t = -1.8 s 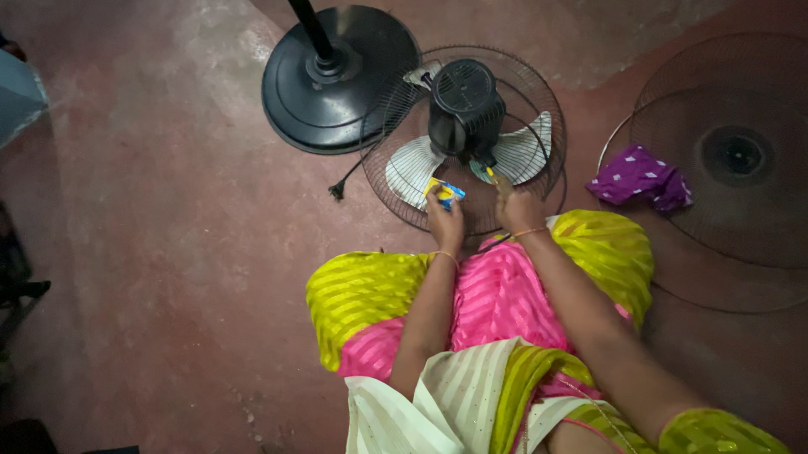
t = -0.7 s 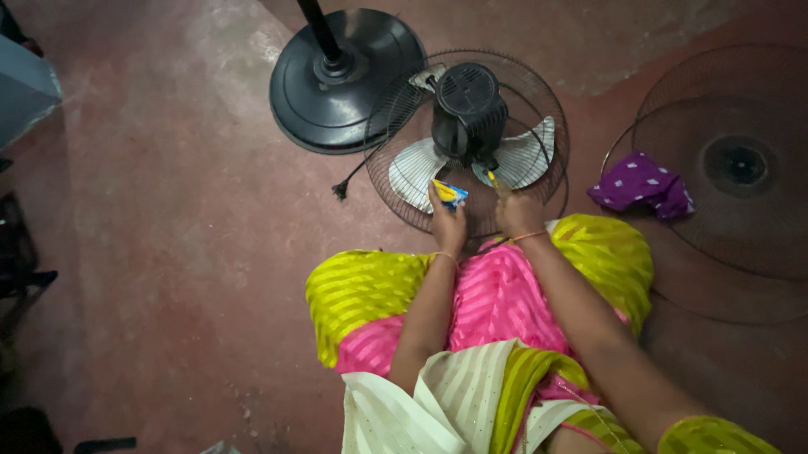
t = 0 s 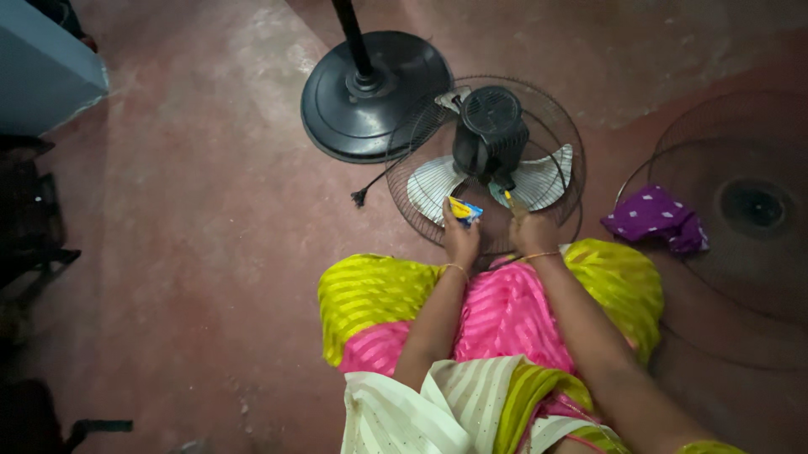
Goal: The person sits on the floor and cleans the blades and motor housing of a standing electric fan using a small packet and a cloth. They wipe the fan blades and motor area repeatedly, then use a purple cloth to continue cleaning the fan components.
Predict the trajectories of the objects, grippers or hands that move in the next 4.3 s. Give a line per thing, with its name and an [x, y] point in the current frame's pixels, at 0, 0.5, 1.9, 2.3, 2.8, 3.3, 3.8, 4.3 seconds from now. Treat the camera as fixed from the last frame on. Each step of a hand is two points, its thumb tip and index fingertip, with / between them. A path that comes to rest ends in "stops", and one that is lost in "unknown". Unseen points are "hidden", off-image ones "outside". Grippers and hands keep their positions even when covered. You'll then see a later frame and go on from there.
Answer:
yellow screwdriver: [511, 201] [506, 194] [506, 188] [516, 186] [510, 190] [513, 185] stops
left hand: [477, 220]/[444, 197] [465, 209]/[437, 190] stops
right hand: [513, 219]/[513, 201] [506, 206]/[514, 210] [508, 202]/[514, 202] [517, 200]/[520, 195] [510, 207]/[514, 199] stops

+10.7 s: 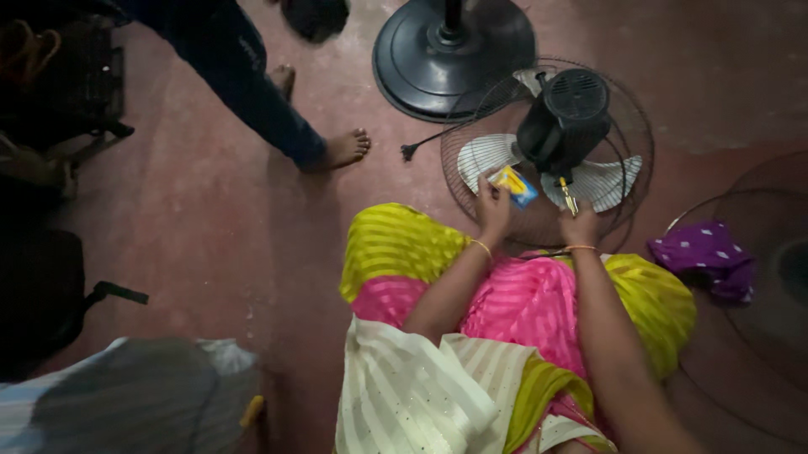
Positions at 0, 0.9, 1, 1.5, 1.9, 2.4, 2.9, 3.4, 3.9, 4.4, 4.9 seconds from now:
small yellow and blue packet: [514, 185] [401, 69] [407, 77] [511, 190] [517, 186] [525, 180] [532, 175] [528, 173] [513, 196] [499, 216] hidden
yellow screwdriver: [567, 193] [580, 195] [581, 196] [581, 197] [586, 216] [706, 218] [647, 234] stops
purple patterned cloth: [704, 256] [704, 256] [704, 256] [704, 256] [704, 256] [704, 256] [725, 260] [728, 230] [506, 193] [530, 188] [561, 184]
black plastic fan bracket: hidden [350, 46] [359, 55] [509, 153] [546, 178] [556, 185] [548, 187] [547, 183] [542, 194] [538, 204] [535, 213]
left hand: [506, 185]/[496, 171] [356, 82]/[365, 63] [369, 88]/[373, 72] [511, 173]/[501, 162] [544, 203]/[532, 175] [547, 209]/[540, 179] [544, 205]/[533, 180] [546, 201]/[535, 178] [505, 206]/[510, 199] [501, 184]/[511, 192] [534, 226]/[531, 220]
right hand: [564, 202]/[575, 199] [579, 204]/[585, 205] [580, 205]/[586, 205] [582, 209]/[583, 211] [607, 214]/[610, 210] [717, 228]/[722, 224] [702, 234]/[706, 231] [739, 235]/[750, 230] [493, 221]/[505, 184] [524, 200]/[551, 177] [583, 197]/[575, 184]

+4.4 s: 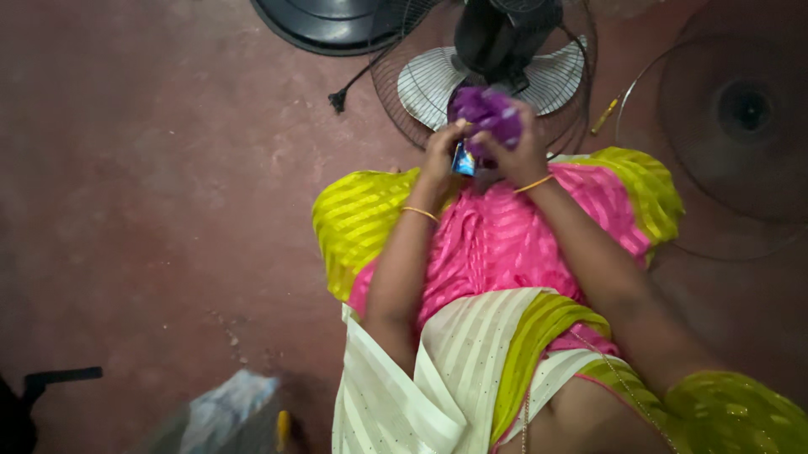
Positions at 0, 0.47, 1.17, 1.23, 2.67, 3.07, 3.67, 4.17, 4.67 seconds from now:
purple patterned cloth: [487, 117] [517, 99] [567, 80] [571, 84] [563, 123] [549, 120] [570, 116] [526, 162] [470, 170]
black plastic fan bracket: [502, 133] [501, 144] [511, 134] [505, 131] [507, 136] [510, 148] [472, 121] [456, 121] [460, 135]
left hand: [455, 121]/[467, 126] [505, 161]/[498, 152] [502, 162]/[491, 125] [499, 160]/[487, 121] [510, 164]/[489, 127] [497, 171]/[493, 128] [487, 145]/[457, 116] [481, 140]/[444, 115] [457, 139]/[444, 122]
right hand: [486, 135]/[508, 98] [546, 108]/[533, 95] [608, 88]/[587, 70] [590, 100]/[585, 79] [574, 105]/[553, 102] [551, 141]/[532, 120] [575, 113]/[595, 102] [523, 145]/[532, 128] [470, 180]/[468, 153]

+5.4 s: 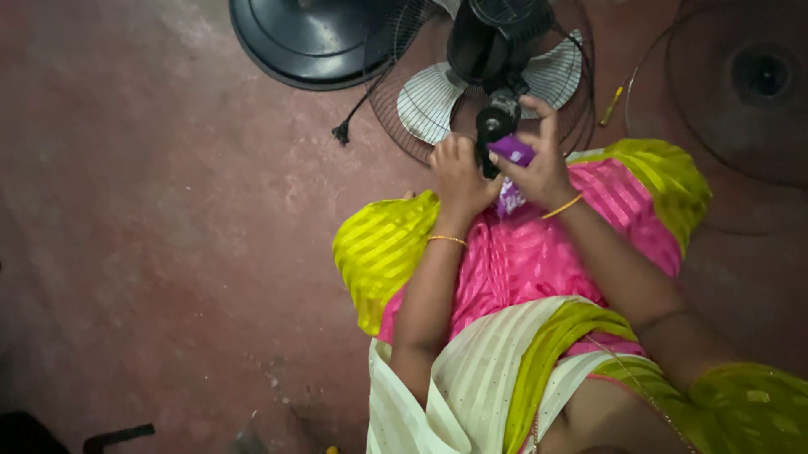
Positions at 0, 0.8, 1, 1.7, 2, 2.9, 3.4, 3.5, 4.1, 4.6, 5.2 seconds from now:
small yellow and blue packet: hidden [460, 141] [459, 141] hidden hidden [494, 161] [473, 151] [469, 149] [445, 137] [446, 137] hidden
purple patterned cloth: [511, 166] [517, 176] [517, 171] [507, 163] [524, 157] [531, 173] [470, 157] [473, 154] [504, 165] [498, 163] [498, 129]
black plastic fan bracket: [495, 130] [502, 133] [501, 133] [489, 134] [452, 124] [463, 133] [463, 119] [469, 119] [483, 132] [485, 126] [466, 117]
left hand: [496, 164]/[470, 143] [504, 171]/[483, 128] [508, 169]/[484, 125] [496, 170]/[470, 120] [476, 146]/[441, 123] [461, 174]/[458, 123] [468, 161]/[457, 122] [478, 159]/[457, 121] [493, 164]/[469, 117] [490, 161]/[467, 112] [471, 155]/[453, 111]
right hand: [489, 159]/[527, 96] [505, 166]/[538, 93] [502, 163]/[536, 104] [514, 160]/[519, 114] [529, 142]/[543, 113] [542, 179]/[543, 148] [468, 178]/[476, 124] [465, 170]/[498, 101] [492, 155]/[518, 112] [508, 159]/[503, 130] [488, 153]/[496, 126]

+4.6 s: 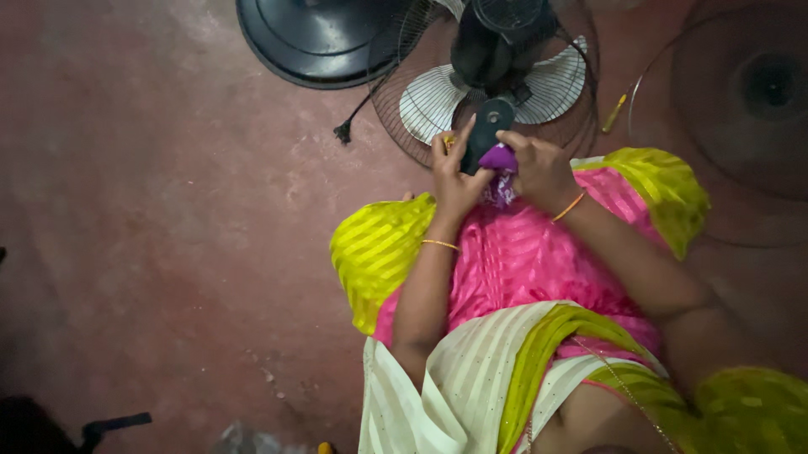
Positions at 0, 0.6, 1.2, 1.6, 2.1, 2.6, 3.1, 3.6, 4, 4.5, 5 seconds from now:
small yellow and blue packet: [449, 141] hidden hidden hidden [481, 180] [475, 184] [476, 191] [507, 190] [521, 200] [534, 203] [517, 178]
purple patterned cloth: [500, 169] [498, 137] [499, 160] [517, 115] [522, 152] [492, 114] [551, 110] [633, 131] stops
black plastic fan bracket: [489, 131] [470, 122] [472, 123] [479, 126] [470, 130] [463, 136] [474, 142] [492, 143] [516, 158] [532, 163] [578, 141]
left hand: [493, 167]/[471, 118] [474, 160]/[457, 116] [481, 156]/[464, 118] [479, 151]/[481, 128] [488, 159]/[455, 115] [439, 148]/[472, 137] [437, 152]/[487, 144] [493, 175]/[490, 128] [512, 194]/[510, 137] [511, 195]/[524, 149] [506, 168]/[505, 160]
right hand: [510, 165]/[506, 136] [490, 159]/[499, 132] [502, 145]/[508, 135] [500, 151]/[503, 137] [529, 121]/[530, 113] [494, 150]/[478, 132] [585, 119]/[573, 103] [587, 136]/[588, 115] [551, 161]/[520, 117] [545, 179]/[548, 132] [603, 123]/[587, 127]

